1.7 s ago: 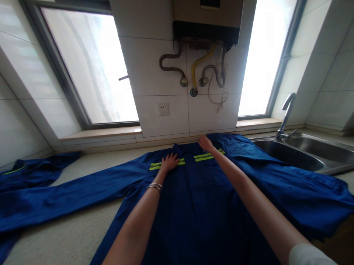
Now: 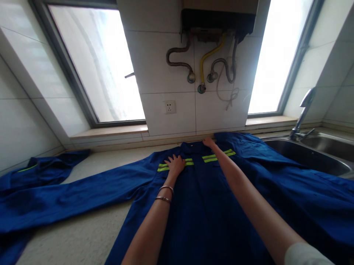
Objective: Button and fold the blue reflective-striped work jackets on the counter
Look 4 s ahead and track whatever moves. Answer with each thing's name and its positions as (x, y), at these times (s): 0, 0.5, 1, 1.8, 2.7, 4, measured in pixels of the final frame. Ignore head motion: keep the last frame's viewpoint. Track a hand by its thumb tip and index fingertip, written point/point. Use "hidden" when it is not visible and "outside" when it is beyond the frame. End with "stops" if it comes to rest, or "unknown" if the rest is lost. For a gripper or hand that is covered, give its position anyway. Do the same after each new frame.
left hand: (183, 160)/(180, 158) (175, 156)/(171, 154) (168, 158)/(160, 154) (158, 159)/(152, 158) (161, 160)/(161, 156) (159, 159)/(155, 156)
right hand: (204, 141)/(204, 141) (205, 142)/(205, 140) (195, 142)/(193, 138) (184, 154)/(184, 147) (183, 140)/(183, 141) (195, 145)/(199, 142)

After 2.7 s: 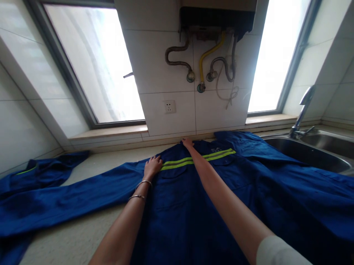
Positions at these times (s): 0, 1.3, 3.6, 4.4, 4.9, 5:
blue work jacket with reflective stripes: (195, 193) (199, 193) (202, 198) (205, 205) (207, 212) (203, 205)
right hand: (183, 140)/(184, 141) (196, 145)/(200, 142) (184, 158)/(190, 151) (196, 146)/(198, 143) unknown

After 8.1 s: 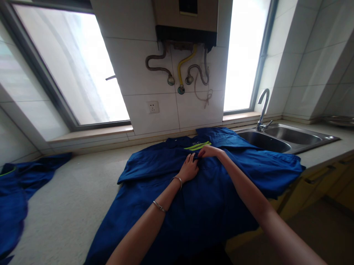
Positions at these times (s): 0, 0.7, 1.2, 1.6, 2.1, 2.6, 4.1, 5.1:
left hand: (197, 167)/(198, 160) (196, 166)/(199, 160) (195, 166)/(197, 160) (195, 166)/(198, 162) (196, 166)/(199, 159) (195, 166)/(200, 159) (127, 180)/(141, 168) (151, 162)/(148, 157)

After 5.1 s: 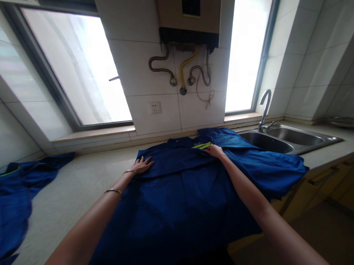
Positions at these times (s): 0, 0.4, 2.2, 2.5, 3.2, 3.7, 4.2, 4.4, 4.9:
left hand: (153, 162)/(150, 157) (155, 157)/(151, 153) (181, 160)/(179, 155) (181, 160)/(179, 155) (180, 161)/(179, 155) (190, 167)/(193, 162) unknown
right hand: (204, 150)/(208, 152) (204, 150)/(208, 152) (259, 146)/(264, 150) (261, 149)/(263, 148) (214, 152)/(210, 153) (215, 151)/(211, 152) (210, 154)/(206, 152) (209, 158)/(206, 157) (212, 159)/(207, 158)

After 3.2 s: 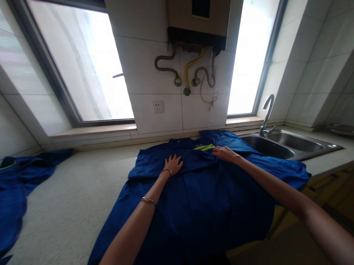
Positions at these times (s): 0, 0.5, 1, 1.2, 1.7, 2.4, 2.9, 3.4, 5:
left hand: (183, 162)/(181, 156) (193, 169)/(196, 164) unknown
right hand: (218, 155)/(213, 155) (218, 154)/(214, 154) (213, 156)/(209, 154) (212, 160)/(209, 159) (215, 161)/(210, 160) (218, 152)/(214, 151) (257, 151)/(262, 155) unknown

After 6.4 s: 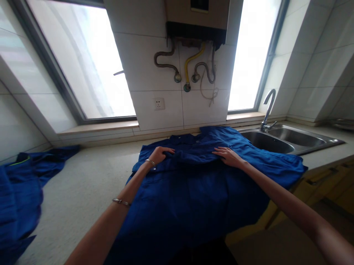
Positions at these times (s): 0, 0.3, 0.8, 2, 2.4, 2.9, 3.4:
left hand: (165, 157)/(174, 154) (149, 158)/(162, 155) (145, 185)/(159, 178) (147, 173)/(151, 173) (151, 170)/(153, 168) (152, 176)/(156, 176) (151, 177)/(157, 177)
right hand: (224, 157)/(213, 152) (230, 148)/(221, 142) (232, 148)/(223, 142) (160, 188)/(154, 185) stops

